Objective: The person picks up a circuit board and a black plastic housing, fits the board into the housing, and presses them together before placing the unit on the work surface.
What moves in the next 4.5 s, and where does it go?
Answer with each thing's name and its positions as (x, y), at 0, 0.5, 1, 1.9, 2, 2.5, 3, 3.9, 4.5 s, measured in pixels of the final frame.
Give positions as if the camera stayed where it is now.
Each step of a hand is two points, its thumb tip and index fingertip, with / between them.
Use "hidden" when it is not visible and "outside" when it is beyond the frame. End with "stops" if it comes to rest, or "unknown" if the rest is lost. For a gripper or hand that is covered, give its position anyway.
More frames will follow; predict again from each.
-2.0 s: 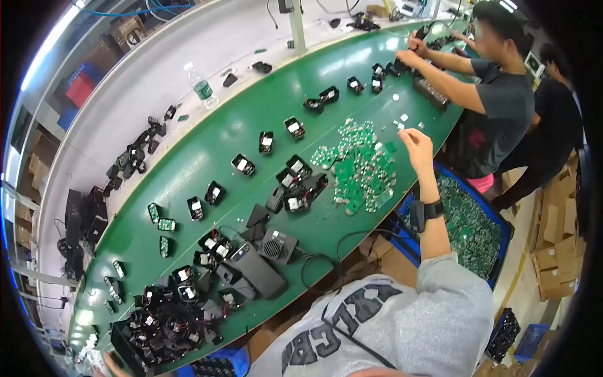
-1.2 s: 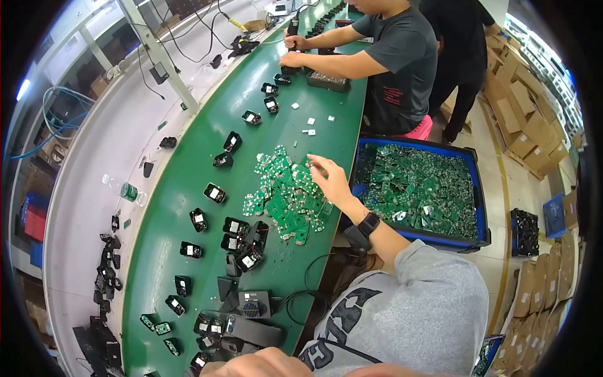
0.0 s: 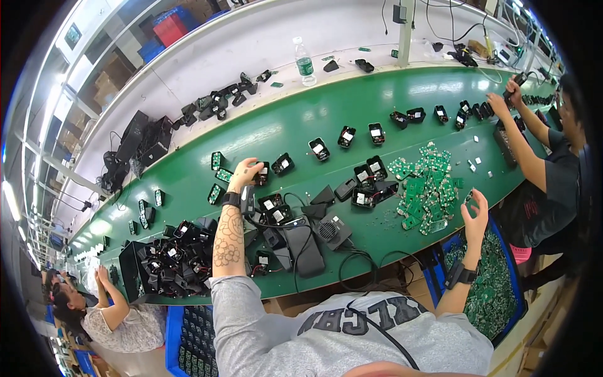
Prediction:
black plastic housing: (261, 172) (299, 187) (321, 243) (340, 234) (338, 238) (337, 238) (341, 238) (345, 230) (338, 226)
green circuit board: (469, 198) (356, 233) (349, 237) (379, 232) (375, 233) (358, 239) (356, 235) (349, 228) (349, 226)
left hand: (263, 164)/(260, 163) (297, 186)/(293, 169) (327, 249)/(321, 215) (342, 247)/(339, 242) (345, 247)/(344, 241) (348, 247)/(347, 240) (352, 241)/(352, 242) (346, 232)/(346, 233) (343, 234)/(342, 232)
right hand: (465, 208)/(474, 190) (368, 252)/(347, 215) (360, 244)/(334, 220) (378, 256)/(373, 208) (380, 256)/(370, 210) (368, 261)/(360, 230) (361, 247)/(356, 235) (363, 229)/(363, 225) (353, 240)/(358, 236)

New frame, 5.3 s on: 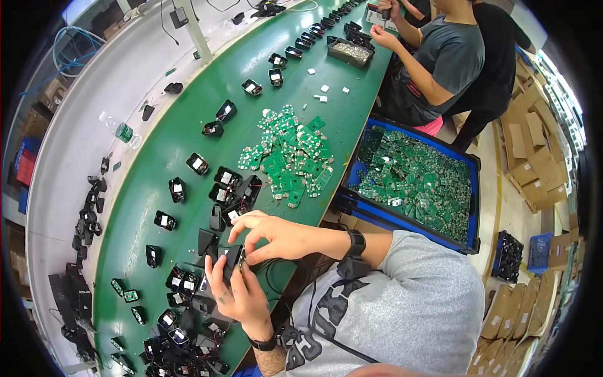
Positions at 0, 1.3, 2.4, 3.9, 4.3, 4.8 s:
black plastic housing: (230, 260) (250, 281) (243, 264) (248, 265) stops
green circuit board: (241, 257) (251, 275) (249, 260) (247, 264) stops
left hand: (239, 266)/(235, 267) (239, 276)/(230, 263) (234, 268)/(224, 250) (262, 270)/(229, 241) (261, 271)/(231, 245) (264, 272)/(231, 247)
right hand: (253, 265)/(254, 262) (274, 284)/(251, 278) (266, 275)/(250, 263) (272, 272)/(246, 267) (258, 269)/(235, 250) (253, 268)/(234, 253)

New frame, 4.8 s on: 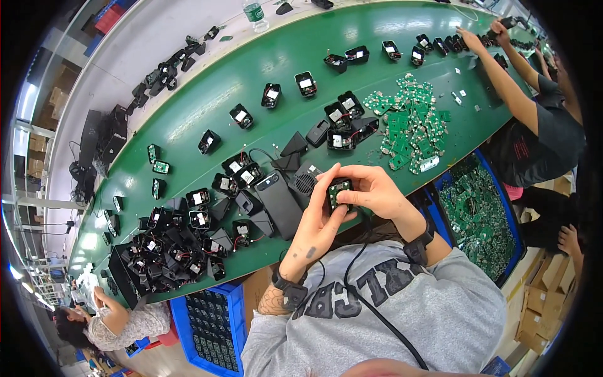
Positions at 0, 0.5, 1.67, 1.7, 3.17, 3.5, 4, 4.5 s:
black plastic housing: (339, 194) (342, 195) (189, 158) (189, 158) (148, 147) stops
green circuit board: (339, 193) (342, 194) (188, 157) (189, 157) (148, 144) stops
black plastic housing: (208, 142) (208, 142) (208, 142) (208, 142) (251, 178) (299, 112) (392, 99) (355, 116)
green circuit board: hidden hidden hidden hidden (364, 104) (356, 47) (392, 23) (416, 1)
left hand: (345, 207)/(330, 165) (347, 210)/(338, 171) (191, 159)/(180, 151) (192, 160)/(181, 151) (221, 162)/(224, 155) (264, 106)/(264, 101) (379, 86)/(381, 64) (385, 78)/(357, 50)
right hand: (340, 197)/(327, 173) (340, 196)/(329, 175) (387, 104)/(384, 91) (387, 103)/(385, 89) (381, 100)/(359, 95) (389, 41)/(339, 46) (421, 15)/(374, 16) (466, 6)/outside

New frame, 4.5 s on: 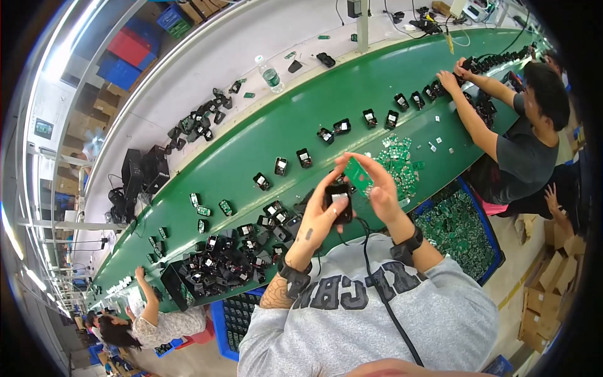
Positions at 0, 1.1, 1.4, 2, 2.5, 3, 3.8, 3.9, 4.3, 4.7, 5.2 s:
black plastic housing: (338, 203) (328, 191) (325, 190) (333, 187) (329, 187) (330, 189) (331, 192) (332, 194) (329, 200) stops
green circuit board: (358, 175) (341, 199) (340, 202) (342, 179) (336, 180) (338, 180) (343, 186) (342, 188) (338, 194) (333, 200) (336, 199)
left hand: (346, 199)/(339, 171) (327, 191)/(330, 170) (324, 190)/(323, 169) (348, 195)/(337, 169) (342, 190)/(328, 169) (340, 188)/(327, 170) (341, 194)/(335, 175) (342, 194)/(336, 175) (340, 199)/(337, 183) (333, 206)/(324, 185) (326, 209)/(325, 186)
right hand: (372, 191)/(349, 151) (349, 221)/(341, 193) (348, 223)/(341, 196) (350, 183)/(348, 176) (349, 182)/(349, 173) (348, 183)/(347, 178) (348, 188)/(343, 185) (347, 189)/(342, 185) (345, 192)/(342, 189) (347, 216)/(338, 197) (343, 213)/(339, 195)

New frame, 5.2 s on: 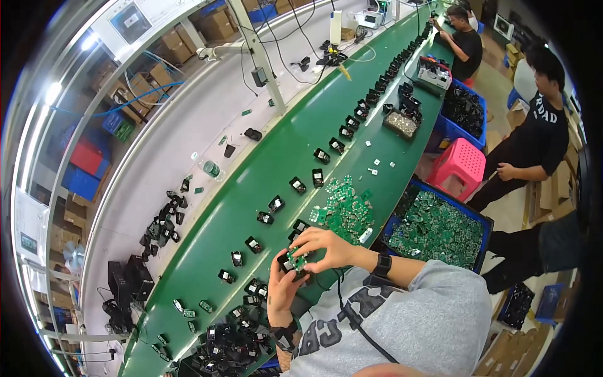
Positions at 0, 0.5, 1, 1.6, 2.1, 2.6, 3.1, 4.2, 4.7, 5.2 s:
black plastic housing: (290, 264) (286, 265) (287, 260) (297, 264) (298, 265) (261, 270) (247, 264) (236, 272) stops
green circuit board: (298, 259) (285, 265) (285, 260) (298, 263) (297, 264) (261, 270) (247, 264) (235, 272) stops
black plastic housing: (226, 276) (226, 276) (226, 276) (226, 276) (226, 276) (226, 276) (226, 276) (272, 269) (285, 248) (295, 242)
green circuit board: hidden hidden hidden hidden hidden hidden hidden (290, 229) (297, 211) (295, 211)
left hand: (293, 271)/(285, 251) (285, 270)/(276, 245) (300, 261)/(281, 240) (314, 267)/(292, 238) (314, 270)/(290, 243) (275, 274)/(258, 260) (257, 267)/(243, 260) (281, 259)/(277, 256) (294, 244)/(289, 242) (289, 256)/(286, 246)
right hand: (308, 268)/(297, 255) (304, 274)/(294, 265) (316, 264)/(312, 260) (303, 257)/(294, 244) (302, 261)/(295, 249) (323, 218)/(319, 210) (335, 210)/(334, 198) (297, 225)/(288, 222) (305, 204)/(293, 206) (304, 199)/(289, 210)

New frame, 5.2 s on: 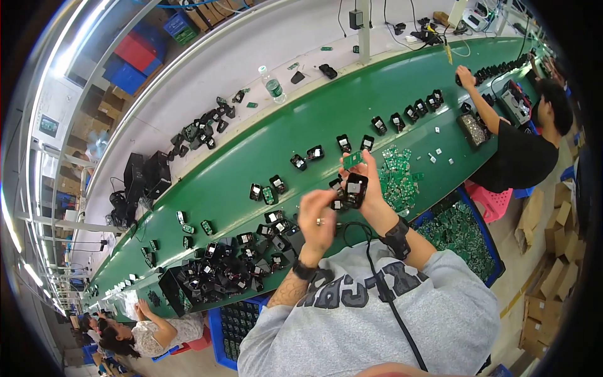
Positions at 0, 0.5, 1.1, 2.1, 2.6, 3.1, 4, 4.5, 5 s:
black plastic housing: (354, 190) (341, 206) (339, 203) (335, 200) (337, 201) (328, 195) stops
green circuit board: (352, 160) (355, 180) (352, 195) (345, 200) (342, 199) (333, 191) (334, 190) (333, 193) (336, 197)
left hand: (331, 202)/(331, 191) (340, 212)/(336, 189) (341, 215)/(338, 191) (347, 214)/(335, 185) (346, 213)/(337, 189) (341, 200)/(325, 180) (344, 205)/(327, 179) (333, 202)/(325, 181) (337, 205)/(326, 182)
right hand: (367, 152)/(346, 157) (361, 191)/(353, 162) (357, 217)/(355, 192) (353, 217)/(350, 205) (351, 207)/(353, 205) (346, 198)/(343, 192) (344, 195)/(343, 195) (343, 202)/(342, 201) (344, 200)/(341, 203)

